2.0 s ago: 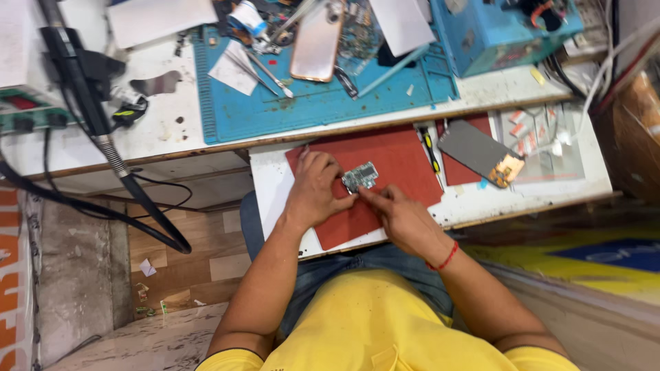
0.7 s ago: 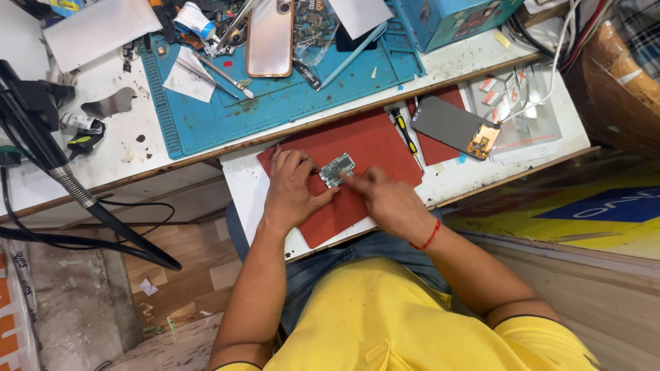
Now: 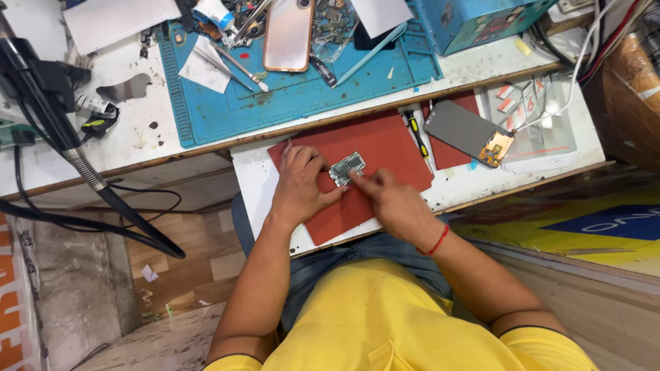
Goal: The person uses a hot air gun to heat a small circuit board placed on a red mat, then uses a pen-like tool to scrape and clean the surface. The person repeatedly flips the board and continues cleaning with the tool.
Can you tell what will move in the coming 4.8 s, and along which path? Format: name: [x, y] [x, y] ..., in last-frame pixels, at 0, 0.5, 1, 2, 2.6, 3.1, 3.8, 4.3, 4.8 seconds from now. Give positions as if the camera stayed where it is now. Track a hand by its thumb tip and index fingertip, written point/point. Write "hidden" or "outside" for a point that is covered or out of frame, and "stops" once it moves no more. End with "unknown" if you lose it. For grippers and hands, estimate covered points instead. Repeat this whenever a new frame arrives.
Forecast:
purple and teal toothbrush: [357, 179] [363, 181] [368, 166] [370, 164] [356, 181] [362, 184] [372, 161] [367, 162] [366, 160]
right hand: [378, 197]/[352, 171] [378, 195]/[353, 170] [384, 189]/[366, 162] [387, 186]/[368, 163] [378, 196]/[356, 175] [380, 196]/[356, 175] [385, 185]/[371, 162] [381, 183]/[364, 163] [378, 183]/[364, 162]

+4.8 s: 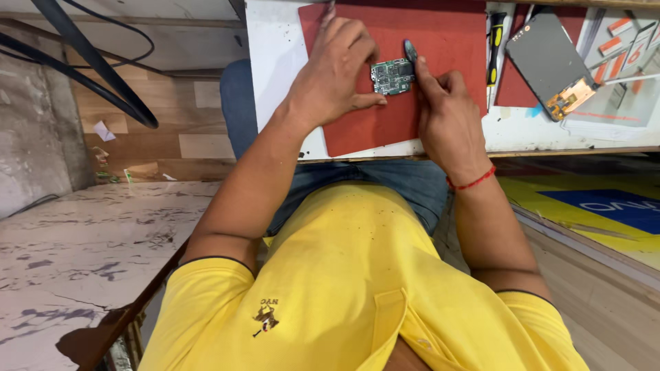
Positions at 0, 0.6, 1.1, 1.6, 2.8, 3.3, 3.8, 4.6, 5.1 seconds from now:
purple and teal toothbrush: [421, 67] [388, 97] [423, 71] [422, 63] [451, 76] [452, 77] [444, 88] [424, 80] [446, 74]
right hand: [424, 102]/[418, 69] [405, 128]/[384, 87] [433, 105]/[422, 67] [432, 105]/[420, 64] [422, 106]/[415, 68] [433, 107]/[420, 71] [429, 113]/[419, 76] [425, 107]/[410, 74] [456, 93]/[459, 73]

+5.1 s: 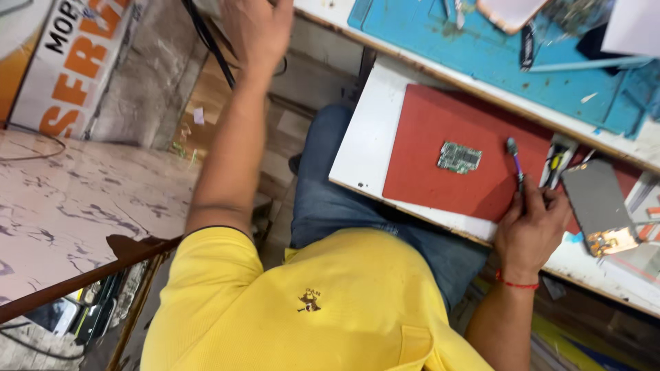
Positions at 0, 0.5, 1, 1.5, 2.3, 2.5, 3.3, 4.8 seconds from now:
black hot air gun: hidden hidden [462, 160] [378, 149] [382, 146] [390, 152] [371, 162] [370, 144]
purple and teal toothbrush: [520, 175] [517, 178] [548, 139] stops
small green circuit board: [459, 158] [459, 158] [459, 158] [459, 158] [451, 159] [457, 160] [442, 137] [449, 133]
right hand: [519, 197]/[527, 181] [513, 188]/[541, 174] [468, 168]/[491, 152] [473, 185]/[506, 175] [487, 172]/[493, 154] [486, 172]/[490, 151] [471, 146]/[472, 120] [478, 143]/[480, 119]

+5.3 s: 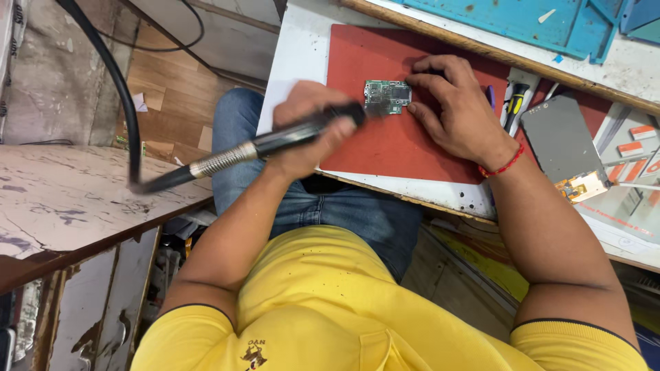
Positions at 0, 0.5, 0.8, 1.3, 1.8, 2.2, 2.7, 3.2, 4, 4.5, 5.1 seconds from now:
black hot air gun: [311, 128] [308, 127] [300, 110] [310, 122] [304, 124] [302, 126] [310, 131] [300, 119] [303, 122] [308, 121] [301, 118]
left hand: [348, 120]/[341, 101] [340, 108]/[332, 89] [341, 110]/[333, 90] [349, 117]/[341, 96] [341, 112]/[335, 98] [338, 110]/[332, 94] [344, 114]/[332, 89] [340, 108]/[329, 89] [344, 114]/[336, 95] [349, 114]/[338, 92] [337, 108]/[328, 88]

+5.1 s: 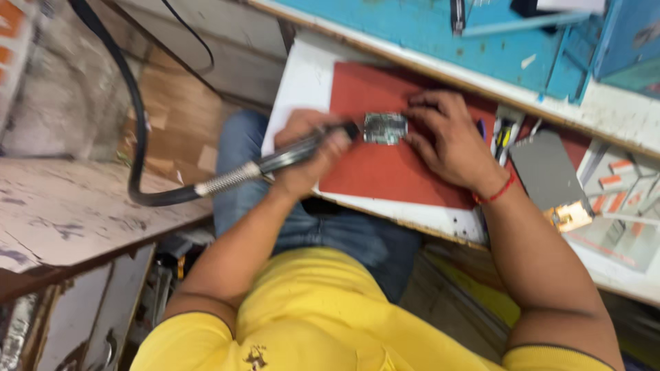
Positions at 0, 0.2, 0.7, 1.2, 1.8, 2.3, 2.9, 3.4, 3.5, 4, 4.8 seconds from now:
black hot air gun: [309, 147] [312, 156] [307, 149] [309, 150] [318, 159] [311, 150] [311, 158] [304, 150] [306, 151] [286, 153] [299, 164]
left hand: [343, 139]/[335, 122] [343, 139]/[335, 121] [342, 142]/[336, 127] [350, 147]/[344, 129] [351, 148]/[342, 130] [348, 143]/[340, 125] [346, 143]/[339, 127] [344, 144]/[336, 129] [344, 140]/[335, 122] [324, 143]/[323, 133] [332, 149]/[322, 137]

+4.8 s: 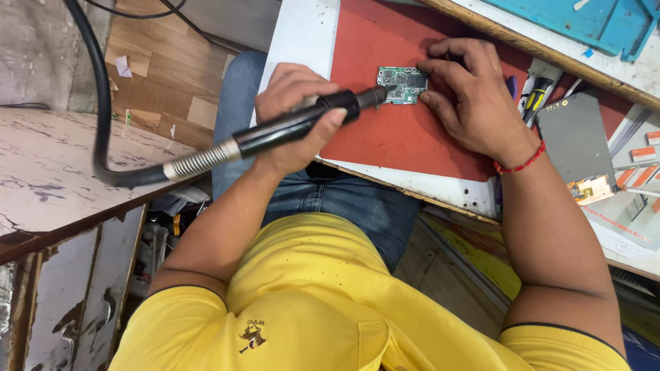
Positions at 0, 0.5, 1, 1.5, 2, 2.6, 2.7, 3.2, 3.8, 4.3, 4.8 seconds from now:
black hot air gun: [299, 123] [295, 122] [310, 119] [318, 122] [318, 123] [320, 119] [317, 114] [321, 120] [318, 118] [319, 121] [311, 114]
left hand: [338, 106]/[327, 90] [333, 101]/[323, 81] [354, 109]/[343, 85] [363, 120]/[351, 90] [362, 119]/[349, 85] [367, 119]/[354, 87] [366, 116]/[354, 83] [366, 118]/[354, 85] [367, 120]/[355, 87] stops

